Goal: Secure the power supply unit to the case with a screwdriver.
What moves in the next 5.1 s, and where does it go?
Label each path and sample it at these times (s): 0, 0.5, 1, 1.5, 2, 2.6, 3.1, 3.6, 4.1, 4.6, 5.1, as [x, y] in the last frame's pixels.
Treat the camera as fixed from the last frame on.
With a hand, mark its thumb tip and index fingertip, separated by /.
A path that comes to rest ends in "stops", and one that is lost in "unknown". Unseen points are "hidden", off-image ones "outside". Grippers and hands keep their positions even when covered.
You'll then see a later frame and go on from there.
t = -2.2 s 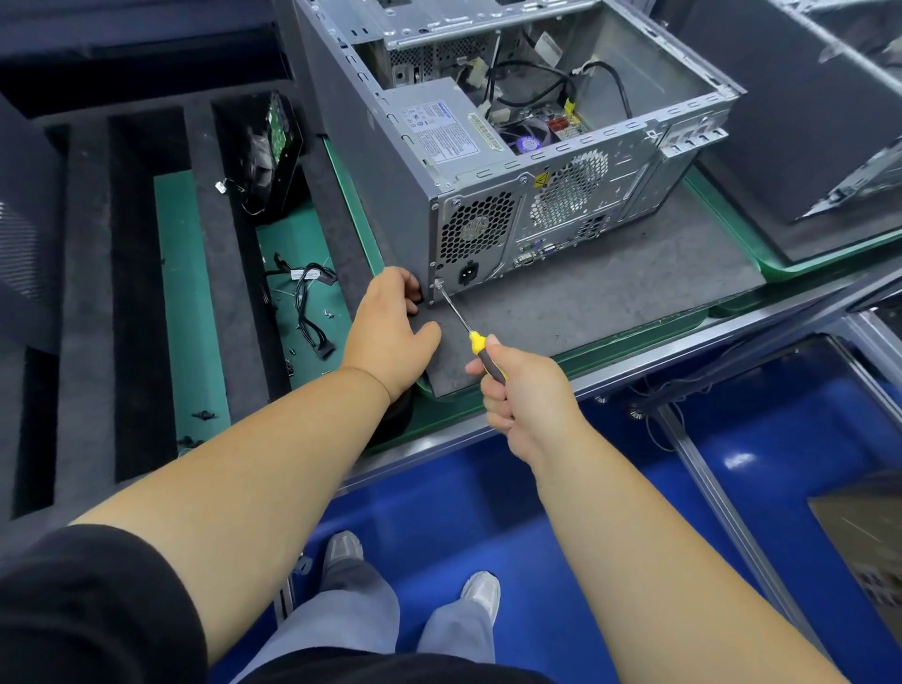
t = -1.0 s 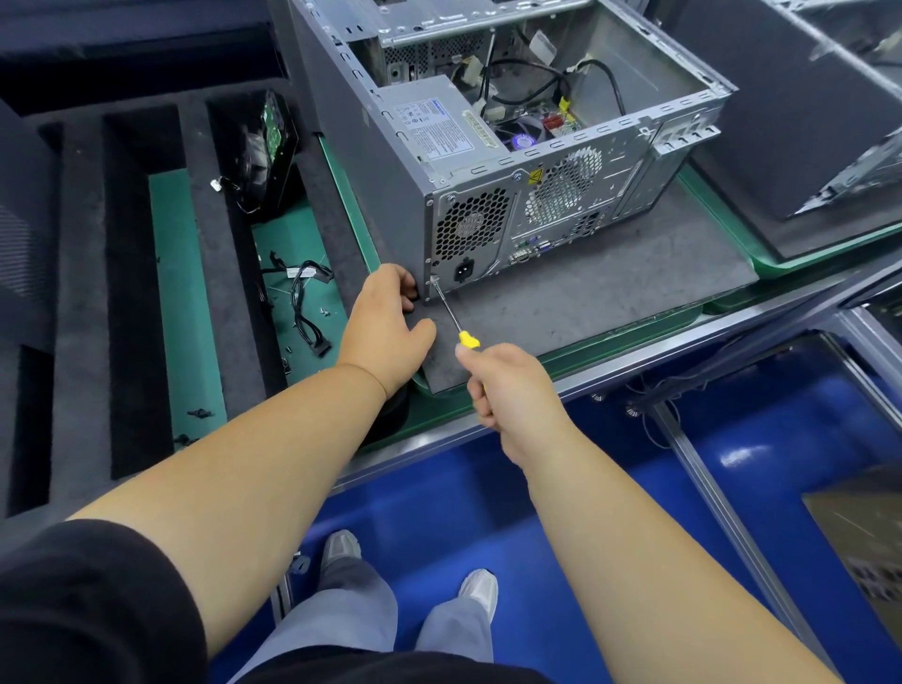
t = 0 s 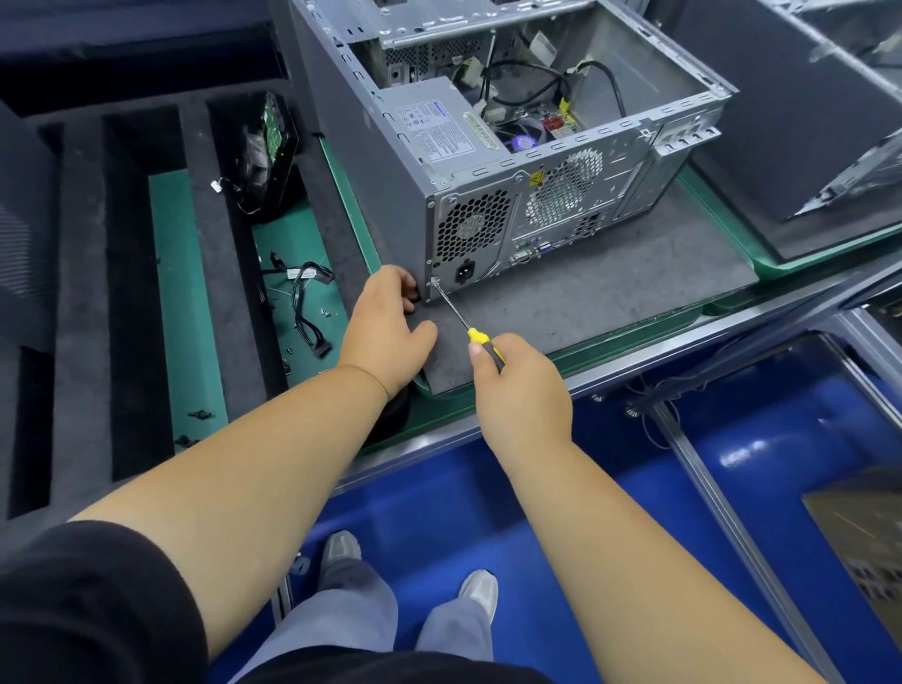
yellow and black screwdriver: [478, 337] [471, 340] [472, 340] [477, 337] [484, 339] [157, 373] outside outside outside outside outside
left hand: [421, 323]/[415, 292] [422, 324]/[413, 293] [421, 323]/[414, 292] [421, 323]/[414, 291] [408, 318]/[410, 288] [125, 408]/[121, 393] outside outside outside outside outside
right hand: [481, 342]/[499, 379] [468, 346]/[474, 376] [482, 337]/[465, 370] [479, 340]/[487, 372] [486, 340]/[479, 369] [200, 381]/[215, 373] outside outside outside outside outside

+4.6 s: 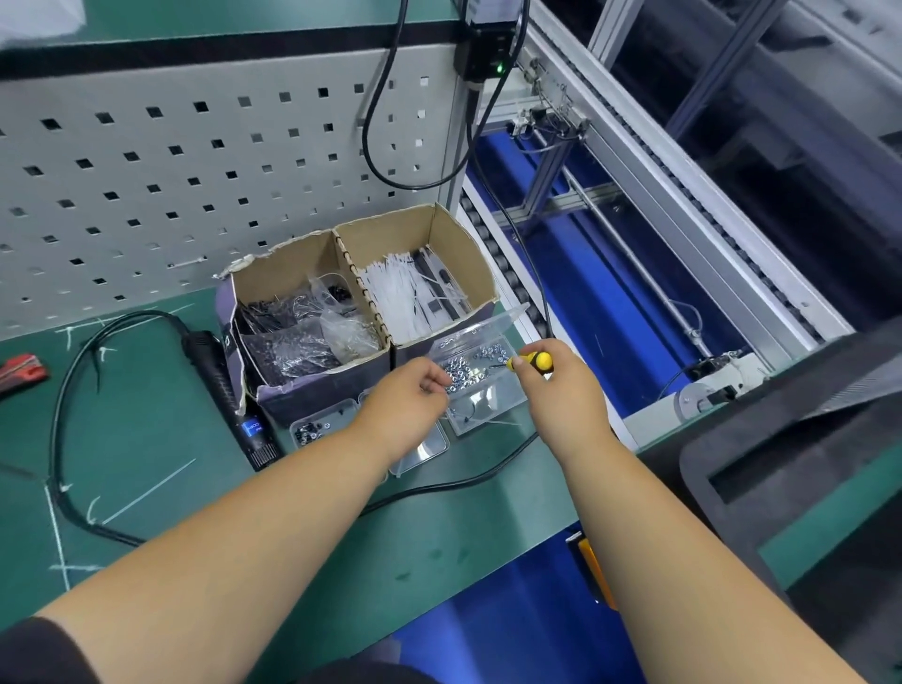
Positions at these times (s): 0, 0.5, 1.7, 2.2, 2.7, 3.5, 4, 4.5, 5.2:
yellow and black screwdriver: [519, 364] [570, 368] outside hidden hidden hidden outside outside outside
small silver screw: hidden [502, 362] outside hidden hidden outside outside outside outside
left hand: [438, 394]/[451, 384] [487, 362]/[499, 367] outside outside outside outside outside outside outside
right hand: [518, 353]/[520, 356] [607, 354]/[592, 360] outside unknown

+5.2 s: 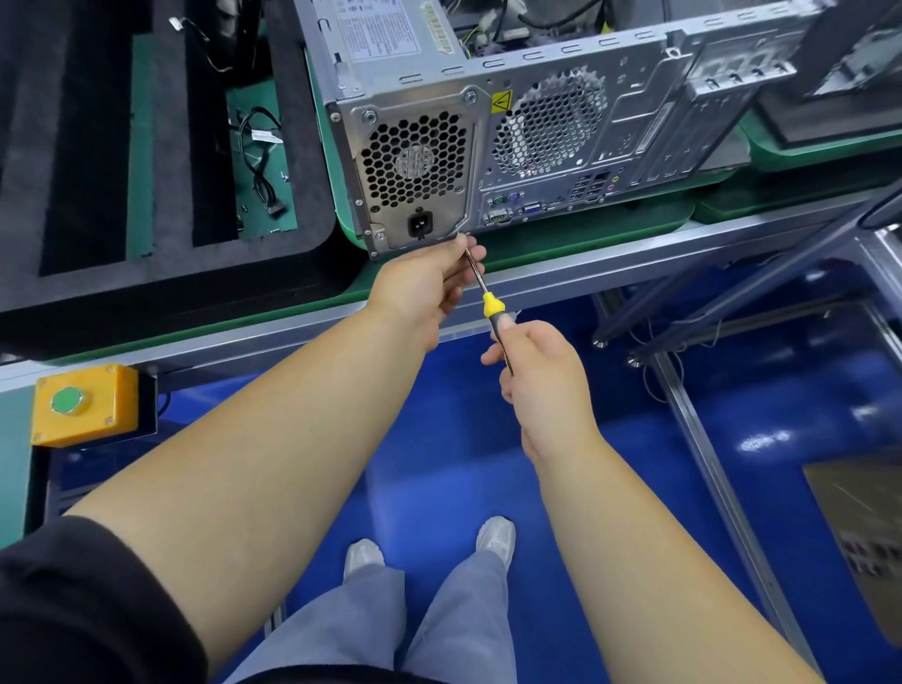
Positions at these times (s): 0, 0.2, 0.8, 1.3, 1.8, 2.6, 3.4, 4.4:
right hand: [505, 319]/[492, 344] [513, 318]/[469, 343] [509, 312]/[462, 342] [502, 312]/[471, 335] [503, 307]/[476, 340] [505, 293]/[469, 329] [483, 294]/[467, 333] [491, 298]/[461, 325]

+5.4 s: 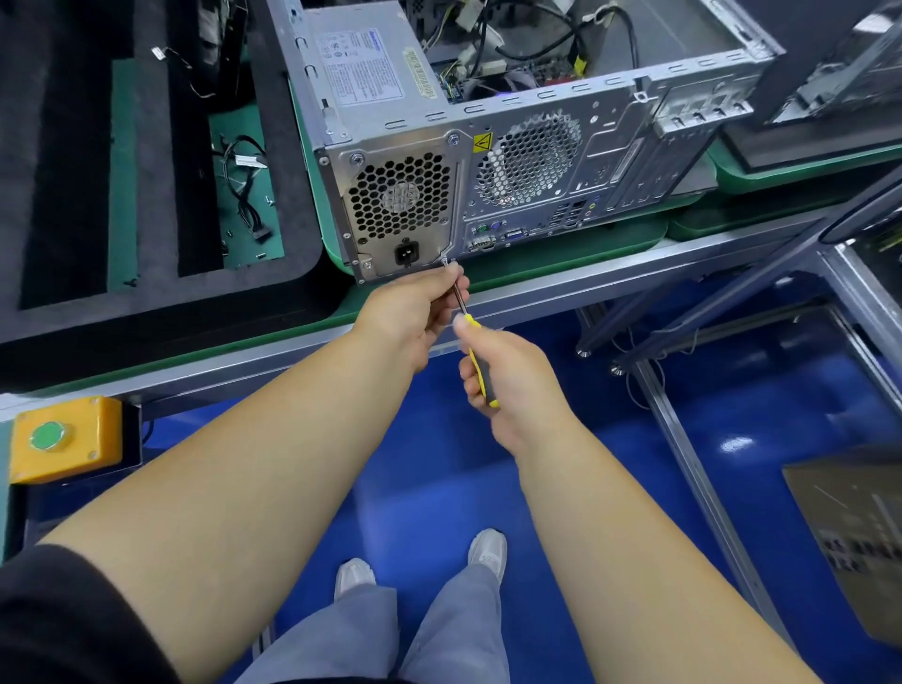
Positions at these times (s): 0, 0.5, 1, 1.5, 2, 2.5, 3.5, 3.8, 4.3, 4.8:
yellow and black screwdriver: [469, 323] [466, 327] [474, 325] [467, 325] [472, 322] [489, 317] [623, 97] [602, 104] [550, 26] outside
open grey computer case: [510, 94] [510, 94] [510, 94] [510, 94] [510, 94] [510, 94] [502, 32] [490, 35] outside outside
left hand: [456, 269]/[459, 272] [458, 264]/[455, 276] [448, 269]/[458, 269] [455, 264]/[452, 271] [456, 265]/[453, 273] [461, 258]/[471, 287] [489, 133]/[443, 52] [475, 117]/[444, 58] [437, 32]/outside outside
right hand: [458, 320]/[458, 356] [470, 322]/[442, 344] [466, 326]/[483, 366] [472, 315]/[444, 348] [464, 319]/[455, 358] [480, 316]/[475, 360] [594, 111]/[606, 42] [586, 109]/[582, 62] [537, 24]/[534, 1] outside

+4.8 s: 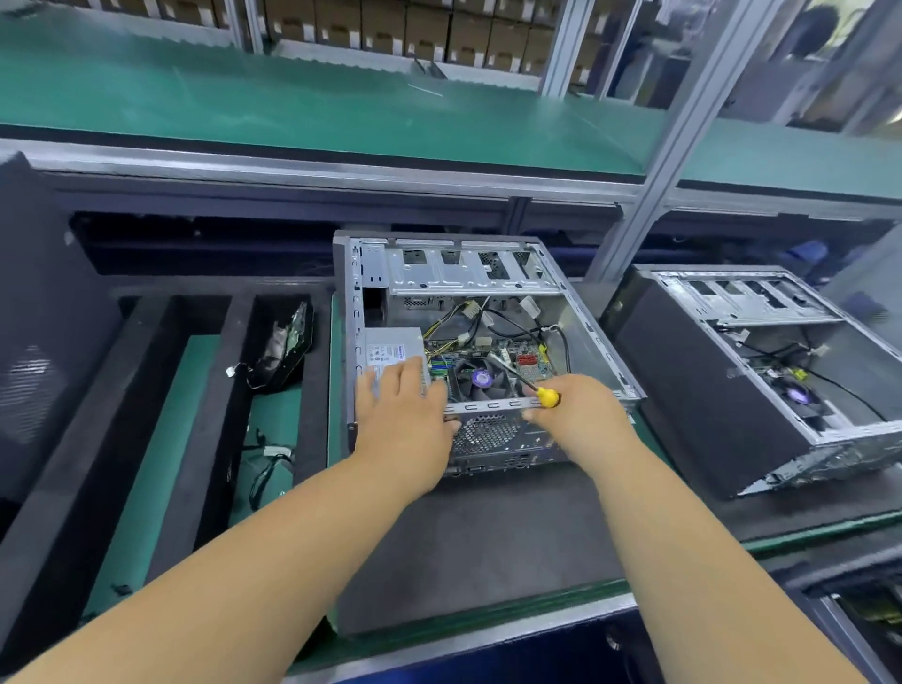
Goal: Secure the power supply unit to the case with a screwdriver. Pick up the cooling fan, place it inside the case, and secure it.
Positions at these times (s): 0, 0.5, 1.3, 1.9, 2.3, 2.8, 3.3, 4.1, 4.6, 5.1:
yellow and black screwdriver: [537, 391] [440, 316] [304, 437] [325, 449] stops
black cooling fan: [273, 354] [273, 354] [273, 354] [273, 354] [273, 354] [273, 354] [269, 357] [279, 367] [265, 330] [286, 317]
left hand: [458, 412]/[440, 382] [446, 321]/[451, 330] [307, 438]/[297, 441] [333, 450]/[313, 446] [273, 398]/[265, 401] [177, 357]/[183, 355] [146, 370]/[152, 363] [131, 396]/[137, 391] [163, 360]/[153, 345] [190, 327]/[199, 313]
right hand: [522, 411]/[528, 404] [439, 355]/[442, 329] [387, 318]/[375, 314] [413, 318]/[399, 317] [392, 309]/[375, 306] [297, 291]/[285, 295] [248, 331]/[241, 327] [267, 348]/[267, 340] [253, 270]/[250, 279] [297, 274]/[294, 280]

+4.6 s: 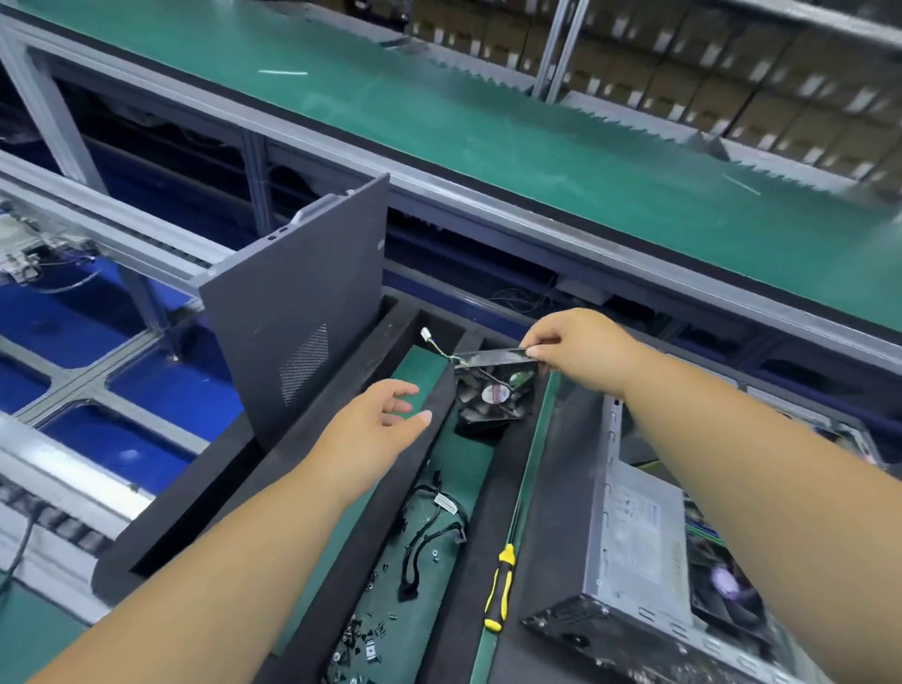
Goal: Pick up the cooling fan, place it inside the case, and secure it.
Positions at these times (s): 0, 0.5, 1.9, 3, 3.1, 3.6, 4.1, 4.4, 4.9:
black cooling fan: [495, 391] [536, 405] [802, 563] [721, 613] [715, 614] [697, 608] [691, 599] [691, 595] [669, 576]
left hand: [427, 409]/[423, 389] [480, 409]/[491, 397] [881, 582]/[884, 578] [806, 616]/[791, 606] [797, 616]/[787, 609] [762, 648]/[758, 622] [771, 639]/[721, 635] [770, 622]/[718, 623] [723, 574]/[691, 563]
right hand: [530, 349]/[524, 356] [600, 397]/[592, 401] outside/[890, 518] [844, 642]/[831, 621] [833, 647]/[825, 628] [798, 678]/[782, 644] [800, 643]/[766, 608] [803, 624]/[764, 602] [794, 595]/[763, 586]

